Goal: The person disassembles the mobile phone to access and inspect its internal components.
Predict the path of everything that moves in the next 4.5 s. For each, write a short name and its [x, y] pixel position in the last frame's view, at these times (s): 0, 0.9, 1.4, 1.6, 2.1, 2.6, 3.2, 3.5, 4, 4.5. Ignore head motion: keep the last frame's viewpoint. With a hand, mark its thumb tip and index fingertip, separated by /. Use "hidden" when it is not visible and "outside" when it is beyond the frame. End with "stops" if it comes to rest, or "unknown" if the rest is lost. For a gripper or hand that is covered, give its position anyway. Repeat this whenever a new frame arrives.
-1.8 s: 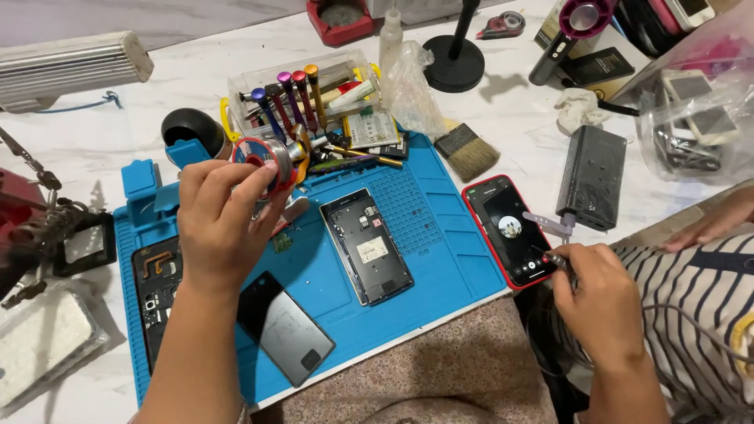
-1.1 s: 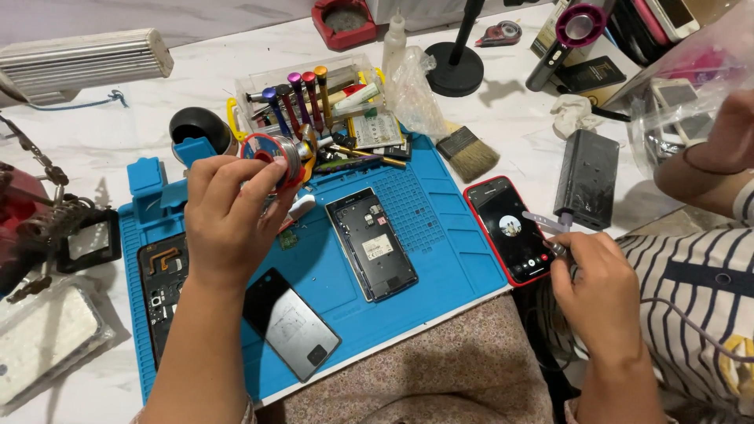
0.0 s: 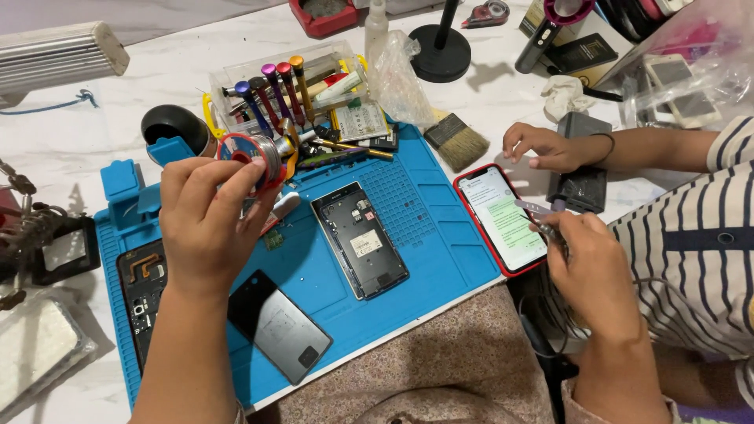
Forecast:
silver precision screwdriver: [550, 233] [520, 203] [562, 229] [555, 231] [487, 197] [519, 193] [552, 214] [560, 218] [562, 221] [544, 204]
right hand: [556, 244]/[542, 222] [529, 212]/[504, 190] [549, 255]/[559, 223] [548, 248]/[550, 223] [503, 211]/[480, 191] [525, 203]/[513, 186] [551, 224]/[551, 206] [546, 230]/[554, 210] [539, 275]/[559, 214] [536, 271]/[538, 189]

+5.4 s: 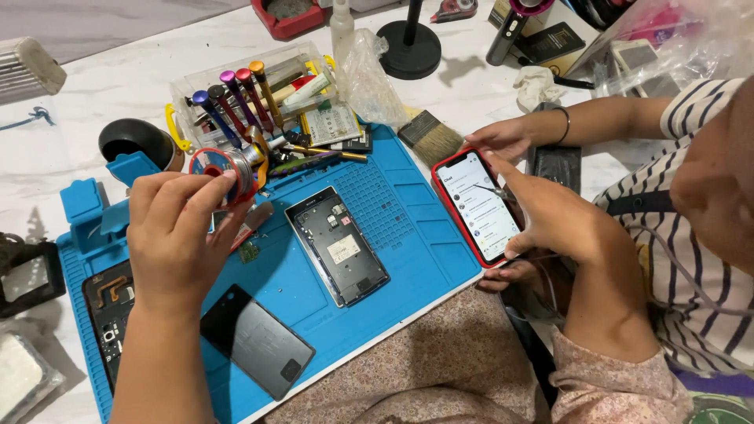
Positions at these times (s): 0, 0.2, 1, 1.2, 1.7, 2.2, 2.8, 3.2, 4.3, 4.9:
red solder wire spool: [223, 175] [223, 176] [223, 175] [225, 173] [234, 175] [278, 206] [306, 228] [322, 235] [66, 180] [163, 200]
silver precision screwdriver: [504, 194] [502, 192] [504, 189] [506, 171] [484, 171] [367, 244] [357, 229] [365, 223] [373, 217] hidden
left hand: [245, 191]/[227, 179] [248, 190]/[229, 178] [250, 191]/[230, 177] [248, 190]/[228, 177] [257, 197]/[229, 176] [265, 230]/[260, 185] [290, 250]/[295, 207] [307, 264]/[305, 211] [100, 189]/[22, 175] [172, 220]/[153, 189]
right hand: [514, 254]/[484, 150] [512, 250]/[486, 149] [511, 249]/[483, 147] [500, 184]/[498, 133] [476, 185]/[476, 135] [343, 237]/[337, 224] [329, 233]/[327, 212] [333, 240]/[329, 213] [339, 211]/[340, 204] unknown

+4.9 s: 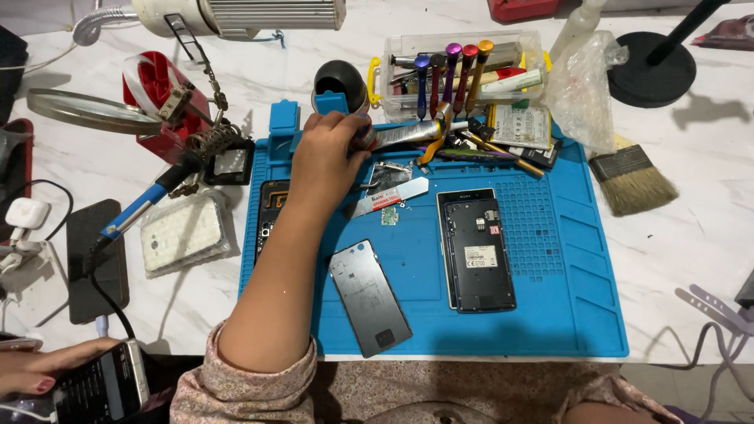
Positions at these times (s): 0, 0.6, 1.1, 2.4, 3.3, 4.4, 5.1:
silver precision screwdriver: hidden hidden [540, 216] [539, 208] [541, 212] [539, 231] hidden
black phone back cover with white sticker: [369, 298] [369, 298] [369, 298] [369, 298] [369, 298] [381, 293] [492, 209]
flat metal opening tool with red label: [386, 198] [386, 198] [386, 198] [403, 191] hidden hidden [387, 172]
left hand: [363, 154]/[364, 122] [357, 144]/[357, 119] [361, 177]/[368, 152] [387, 202]/[385, 190] [374, 181]/[374, 187] [365, 169]/[372, 158] [372, 172]/[380, 167]

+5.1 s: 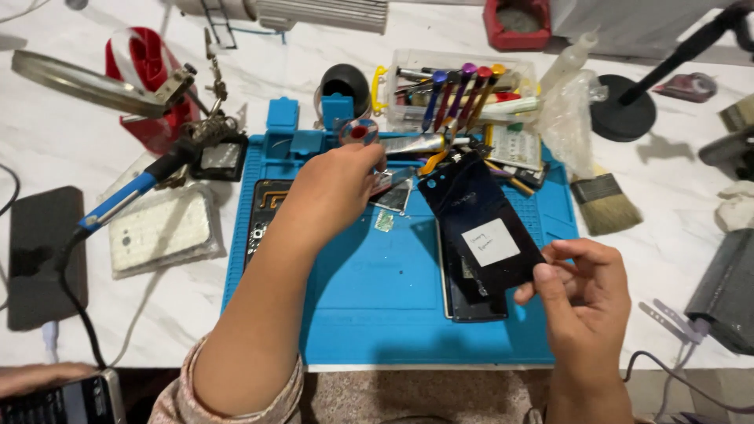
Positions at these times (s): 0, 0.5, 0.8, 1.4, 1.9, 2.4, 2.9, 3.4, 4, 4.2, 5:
black phone back cover with white sticker: [481, 224] [500, 205] [510, 197] [566, 190] [557, 200] [542, 203] [570, 194] [543, 204] [557, 199] [557, 198] [577, 219]
flat metal opening tool with red label: [386, 181] [397, 202] stops
left hand: [368, 180]/[376, 175] [464, 201]/[471, 184] [476, 222]/[486, 211] [502, 255]/[497, 236] [486, 231]/[478, 232] [449, 201]/[456, 209] [462, 217]/[471, 200] [479, 221]/[468, 226] [468, 219]/[498, 199] [495, 233]/[486, 229] [441, 175]/[428, 188]
right hand: [540, 269]/[556, 256] [540, 263]/[547, 234] [545, 258]/[556, 228] [558, 263]/[575, 240] [537, 268]/[557, 268] [530, 266]/[546, 264] [550, 261]/[560, 255] [529, 268]/[538, 250] [544, 264]/[553, 248] [541, 265]/[552, 251] [565, 284]/[577, 266]

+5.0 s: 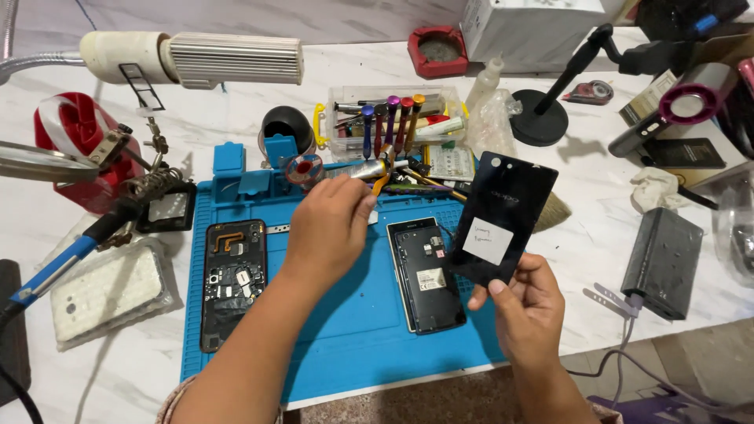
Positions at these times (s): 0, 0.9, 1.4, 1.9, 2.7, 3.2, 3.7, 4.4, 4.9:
black phone back cover with white sticker: [501, 220] [470, 219] [470, 222] [473, 220] [474, 220] [464, 223] [463, 223] [376, 155] [337, 133]
left hand: [371, 198]/[362, 211] [393, 218]/[404, 207] [418, 238]/[397, 239] [408, 228]/[403, 231] [418, 235]/[393, 248] [428, 250]/[411, 244] [414, 223]/[430, 207] [367, 177]/[377, 156] [323, 148]/[341, 141]
right hand: [496, 281]/[505, 262] [467, 277]/[472, 261] [467, 279]/[473, 261] [468, 279]/[474, 262] [468, 282]/[474, 264] [458, 283]/[464, 266] [457, 286]/[465, 271] [497, 362]/[518, 344] unknown

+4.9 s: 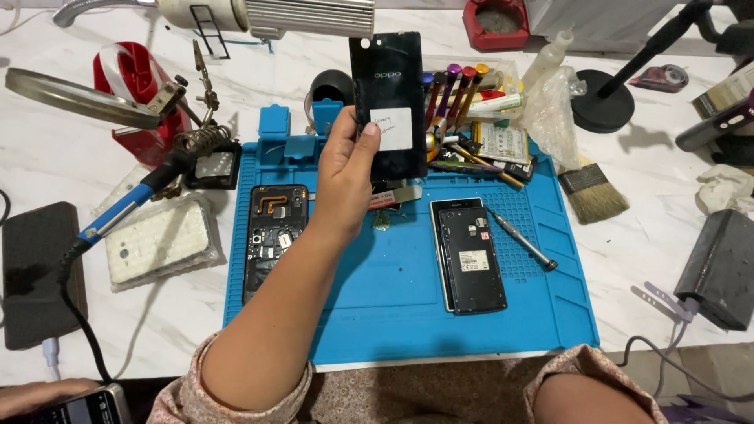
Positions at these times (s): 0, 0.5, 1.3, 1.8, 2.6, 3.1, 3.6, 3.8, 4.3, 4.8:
black phone back cover with white sticker: [388, 107] [372, 99] [334, 108] [324, 124] [334, 129] [314, 120] [326, 125] [345, 133] [401, 187] [405, 210]
flat metal opening tool with red label: [389, 198] [389, 198] [389, 198] [389, 198] [368, 204] [382, 203] [562, 43] outside [535, 181] [516, 164]
left hand: [371, 123]/[390, 117] [353, 115]/[370, 105] [352, 128]/[335, 86] [309, 115]/[328, 92] [302, 113]/[360, 107] [278, 107]/[339, 93] [308, 115]/[356, 108] [313, 118]/[373, 111] [377, 147]/[440, 155] [403, 172]/[458, 187]

